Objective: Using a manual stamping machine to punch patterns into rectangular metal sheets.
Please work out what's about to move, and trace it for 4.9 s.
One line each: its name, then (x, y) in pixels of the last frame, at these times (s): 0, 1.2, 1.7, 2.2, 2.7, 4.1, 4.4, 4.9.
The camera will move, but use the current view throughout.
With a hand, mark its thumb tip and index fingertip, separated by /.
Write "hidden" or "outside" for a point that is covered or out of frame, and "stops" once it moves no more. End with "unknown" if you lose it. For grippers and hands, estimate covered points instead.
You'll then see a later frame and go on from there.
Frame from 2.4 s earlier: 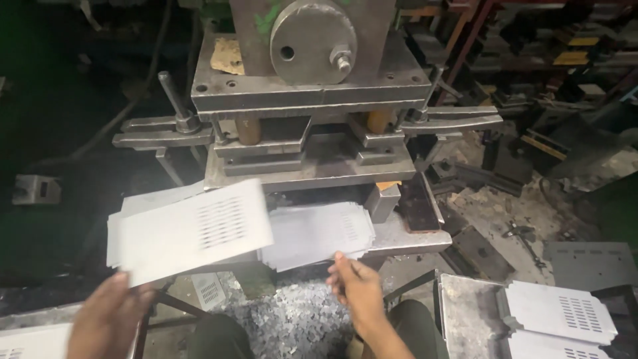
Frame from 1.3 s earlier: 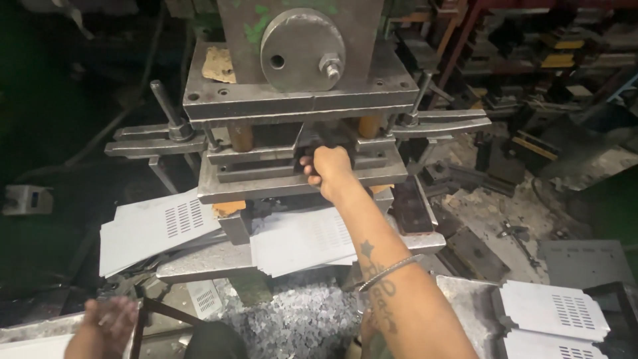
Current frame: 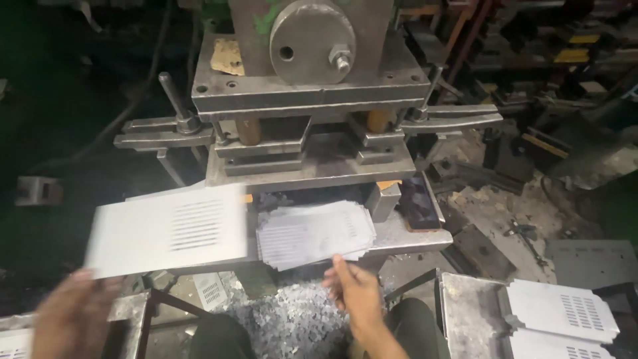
slotted metal sheet: (169, 231) (340, 134) (334, 138) (323, 216) (315, 242) stops
slotted metal sheet: hidden (168, 225) (163, 227) (142, 239) (94, 250) (337, 134) (338, 134) (335, 139)
slotted metal sheet: hidden hidden hidden (163, 217) (163, 217) (163, 217) (154, 231) (121, 256)
left hand: (86, 272)/(106, 284) (104, 291)/(124, 292) (104, 265)/(113, 268) (70, 278)/(84, 285) (21, 292)/(39, 292) (68, 298)/(107, 299) (95, 274)/(103, 281) (62, 300)/(69, 304)
right hand: (338, 260)/(328, 274) (331, 152)/(321, 149) (331, 150)/(322, 142) (353, 232)/(346, 236) (348, 274)/(338, 287) (332, 151)/(325, 148) (333, 143)/(325, 146) (334, 151)/(325, 146)

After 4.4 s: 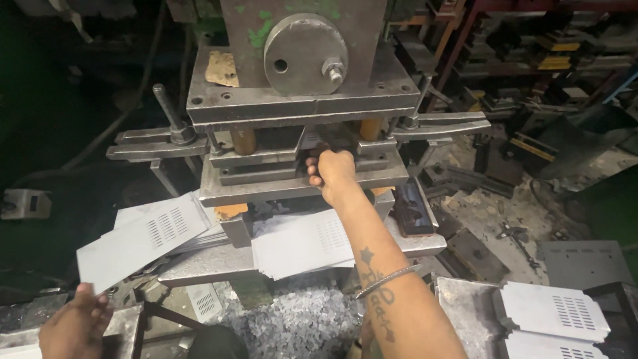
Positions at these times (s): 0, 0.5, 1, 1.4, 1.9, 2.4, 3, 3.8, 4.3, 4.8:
slotted metal sheet: (327, 141) (324, 145) (313, 214) (304, 248) (304, 248) (304, 248) (304, 248) hidden hidden hidden
slotted metal sheet: (146, 241) (111, 268) (89, 281) (288, 206) (327, 143) (331, 144) (336, 148) (325, 252) stops
slotted metal sheet: hidden (164, 227) (164, 227) (164, 227) (164, 227) (164, 227) (127, 263) (245, 233) (329, 147) (334, 145)
left hand: (83, 288)/(92, 295) (48, 317)/(55, 321) (39, 330)/(45, 322) (205, 234)/(218, 233) (214, 250)/(233, 247) (74, 308)/(106, 307) (73, 305)/(77, 301) (162, 269)/(175, 266) (244, 205)/(259, 203) (129, 300)/(141, 298)
right hand: (322, 149)/(315, 153) (324, 158)/(315, 152) (343, 229)/(337, 228) (327, 249)/(316, 254) (313, 152)/(306, 158) (318, 161)/(312, 155) (322, 158)/(315, 152) (330, 261)/(320, 271) (311, 158)/(303, 167) (323, 160)/(316, 156)

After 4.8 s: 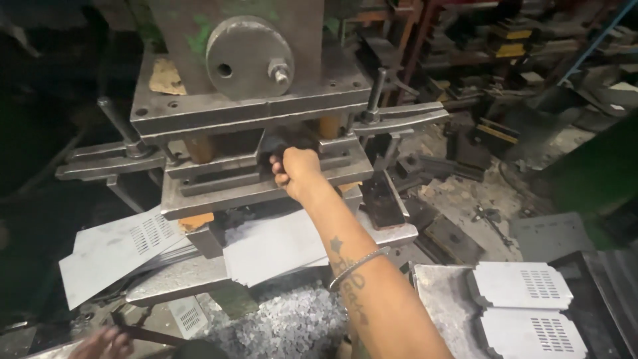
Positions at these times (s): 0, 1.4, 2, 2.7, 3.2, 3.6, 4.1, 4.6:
slotted metal sheet: (289, 141) (285, 145) (272, 234) (262, 244) stops
slotted metal sheet: (122, 253) (105, 276) (93, 276) (254, 167) (278, 136) (279, 136) (274, 140) (257, 184)
slotted metal sheet: hidden (107, 237) (107, 237) (107, 237) (107, 237) (107, 237) (95, 246) (57, 298)
left hand: (96, 321)/(110, 317) (55, 319)/(61, 324) (42, 332)/(53, 327) (200, 195)/(217, 194) (142, 306)/(156, 301) (45, 283)/(43, 301) (40, 302)/(51, 303) outside
right hand: (285, 157)/(277, 154) (282, 154)/(274, 152) (304, 251)/(296, 258) (278, 170)/(269, 176) (284, 152)/(276, 150) (280, 156)/(274, 153) (281, 157)/(276, 153) (299, 205)/(294, 208)

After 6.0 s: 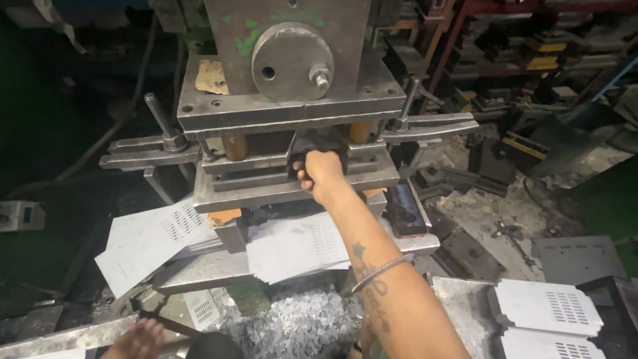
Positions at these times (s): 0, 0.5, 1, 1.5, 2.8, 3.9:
slotted metal sheet: (318, 144) (317, 142) (317, 148) (304, 216) (294, 247) (294, 247)
slotted metal sheet: (153, 245) (152, 241) (138, 260) (114, 271) (311, 145) (313, 147)
left hand: (136, 318)/(153, 312) (106, 286)/(117, 289) (92, 307)/(96, 310) (58, 327)/(65, 324) (83, 253)/(83, 250) (92, 259)/(92, 265)
right hand: (311, 160)/(302, 158) (309, 158)/(301, 156) (310, 159)/(301, 156) (331, 236)/(325, 241) (304, 161)/(297, 160) (307, 159)/(296, 154)

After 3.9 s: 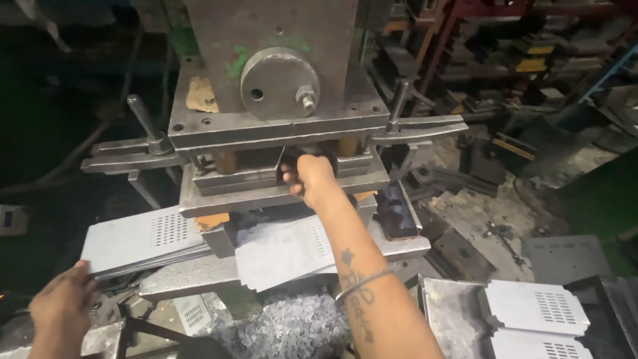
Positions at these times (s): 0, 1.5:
left hand: (78, 266)/(78, 272) (107, 251)/(96, 249)

